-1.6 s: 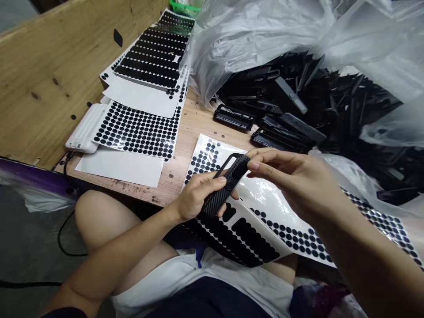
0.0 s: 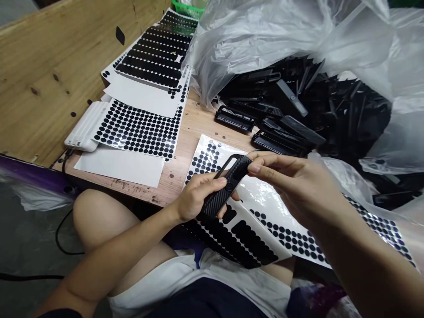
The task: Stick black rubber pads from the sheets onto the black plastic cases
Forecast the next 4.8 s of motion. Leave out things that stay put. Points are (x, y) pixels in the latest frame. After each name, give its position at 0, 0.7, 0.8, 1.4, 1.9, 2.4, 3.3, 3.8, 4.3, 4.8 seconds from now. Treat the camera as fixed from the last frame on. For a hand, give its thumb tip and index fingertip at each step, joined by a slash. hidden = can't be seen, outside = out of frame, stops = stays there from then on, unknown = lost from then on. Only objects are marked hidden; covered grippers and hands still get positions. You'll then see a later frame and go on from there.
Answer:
black plastic case: (226, 185) (225, 185) (225, 186) (224, 188) (221, 185) (221, 179) (220, 178) (219, 176) (213, 171) (214, 163)
black plastic case: hidden hidden hidden hidden hidden (275, 155) (275, 155) (277, 148) (323, 132) (244, 186)
left hand: (230, 176)/(233, 190) (232, 177)/(234, 190) (232, 176)/(235, 189) (230, 179)/(233, 196) (225, 175)/(232, 190) (222, 169)/(230, 179) (224, 170)/(233, 175) (229, 168)/(227, 178) (224, 163)/(229, 162) (216, 160)/(230, 164)
right hand: (245, 168)/(247, 172) (242, 166)/(246, 167) (243, 166)/(246, 168) (223, 144)/(221, 148) (218, 146)/(219, 148) (237, 173)/(242, 180) (221, 174)/(229, 181) (281, 155)/(282, 153) (329, 127)/(318, 133) (234, 178)/(236, 184)

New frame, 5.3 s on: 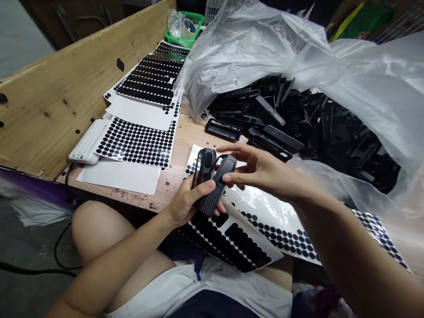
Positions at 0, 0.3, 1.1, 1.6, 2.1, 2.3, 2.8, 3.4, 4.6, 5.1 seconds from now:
black plastic case: (203, 172) (194, 171) (195, 169) (194, 169) (194, 168) (194, 169) (195, 168) (191, 167) (201, 170) (201, 170)
black plastic case: (218, 185) (205, 177) (204, 177) (203, 177) (203, 177) (203, 178) (204, 179) (202, 176) (208, 189) (208, 188)
left hand: (215, 176)/(219, 181) (205, 170)/(211, 184) (205, 166)/(214, 178) (203, 165)/(214, 182) (201, 166)/(215, 180) (202, 166)/(214, 179) (204, 166)/(212, 179) (198, 164)/(210, 177) (206, 177)/(212, 191) (206, 177)/(212, 191)
right hand: (222, 175)/(217, 154) (215, 172)/(215, 174) (209, 175)/(218, 182) (205, 174)/(213, 179) (205, 177)/(214, 181) (203, 176)/(212, 180) (203, 175)/(216, 173) (216, 193)/(215, 198) (225, 167)/(230, 171) (225, 168)/(228, 169)

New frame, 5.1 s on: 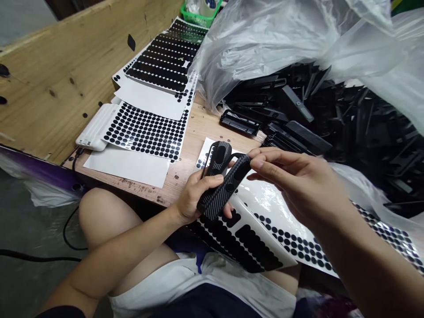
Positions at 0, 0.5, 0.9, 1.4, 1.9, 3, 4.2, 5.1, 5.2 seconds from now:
right hand: (249, 164)/(250, 166) (252, 161)/(251, 160) (249, 164)/(249, 163) (247, 164)/(250, 168) (248, 164)/(250, 167) (251, 159)/(248, 166) (246, 163)/(247, 167) (229, 174)/(234, 156) (229, 174)/(232, 159)

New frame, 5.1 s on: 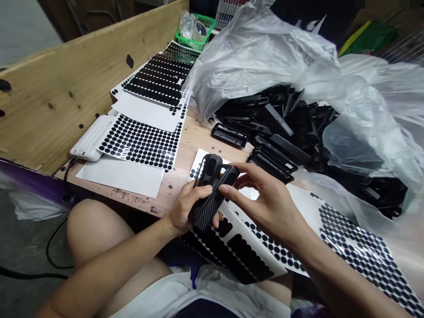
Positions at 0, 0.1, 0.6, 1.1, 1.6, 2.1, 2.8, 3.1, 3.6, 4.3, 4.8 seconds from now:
black plastic case: (207, 177) (210, 176) (202, 179) (199, 174) (194, 171) (197, 169) (200, 172) stops
black plastic case: (215, 198) (218, 198) (210, 186) (211, 184) (203, 174) (207, 170) (210, 174) stops
black plastic case: hidden hidden (263, 170) (235, 199) (213, 181) (215, 184) (222, 194) stops
left hand: (214, 184)/(221, 202) (216, 185)/(222, 200) (217, 178)/(220, 185) (212, 176)/(222, 176) (210, 176)/(218, 181) (207, 173)/(219, 185) (217, 183)/(227, 193) (217, 183)/(226, 194) (216, 184)/(226, 185) (216, 184)/(225, 190) (217, 184)/(225, 192)
right hand: (220, 184)/(224, 167) (220, 185)/(223, 170) (255, 168)/(263, 172) (240, 180)/(240, 175) (229, 176)/(224, 184) (247, 201)/(248, 202) (245, 172)/(247, 177) (242, 174)/(244, 177) (243, 174)/(244, 177) (239, 173)/(243, 175) (239, 173)/(242, 173)

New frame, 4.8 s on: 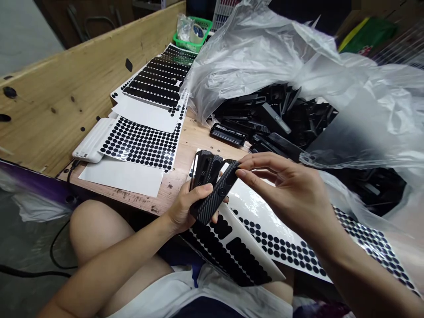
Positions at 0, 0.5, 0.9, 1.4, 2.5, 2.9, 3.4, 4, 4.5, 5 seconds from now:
black plastic case: (197, 171) (198, 171) (198, 169) (193, 169) (194, 170) (195, 170) (213, 173) hidden hidden hidden
black plastic case: (207, 173) (209, 174) (208, 169) (204, 169) (205, 171) (206, 170) (221, 183) hidden hidden hidden
black plastic case: (217, 193) (220, 193) (216, 184) (218, 182) (217, 182) (217, 184) (232, 194) hidden hidden hidden
sheet of oval black rubber pads: (227, 246) (227, 247) (230, 243) (227, 243) (226, 244) (227, 246) (244, 248) (253, 251) (248, 232) (231, 215)
left hand: (213, 181)/(222, 190) (215, 182)/(222, 188) (209, 174)/(220, 187) (213, 173)/(219, 183) (214, 174)/(221, 184) (214, 177)/(220, 183) (231, 192)/(217, 162) (233, 202)/(236, 193) (223, 217)/(224, 179) (207, 187)/(201, 162)
right hand: (235, 170)/(237, 170) (232, 168)/(236, 142) (220, 187)/(217, 191) (228, 178)/(233, 185) (216, 181)/(223, 184) (216, 184)/(227, 180) (223, 178)/(223, 180) (356, 275)/(342, 256) (260, 214)/(247, 202) (248, 216)/(234, 192)

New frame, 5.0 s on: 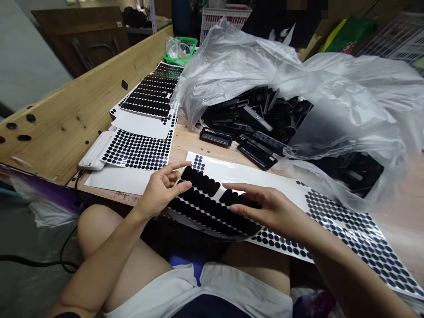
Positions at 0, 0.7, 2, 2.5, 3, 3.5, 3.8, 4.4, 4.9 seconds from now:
black plastic case: (256, 153) (250, 150) (192, 182) (193, 183) (194, 183) (194, 182) (191, 180) (198, 185) (207, 192)
sheet of oval black rubber pads: (213, 205) (205, 215) (205, 215) (205, 215) (205, 215) (205, 215) (202, 216) (203, 213) (204, 209)
left hand: (193, 183)/(189, 163) (215, 194)/(215, 200) (185, 169)/(199, 186) (187, 172)/(201, 181) (188, 172)/(201, 180) (195, 175)/(199, 179) (183, 167)/(195, 172) (198, 176)/(207, 174) (213, 185)/(217, 182)
right hand: (229, 205)/(219, 187) (242, 154)/(244, 154) (202, 160)/(207, 166) (186, 182)/(197, 182) (182, 181)/(196, 185) (201, 171)/(205, 168) (210, 191)/(209, 193) (221, 186)/(213, 181) (250, 207)/(247, 209)

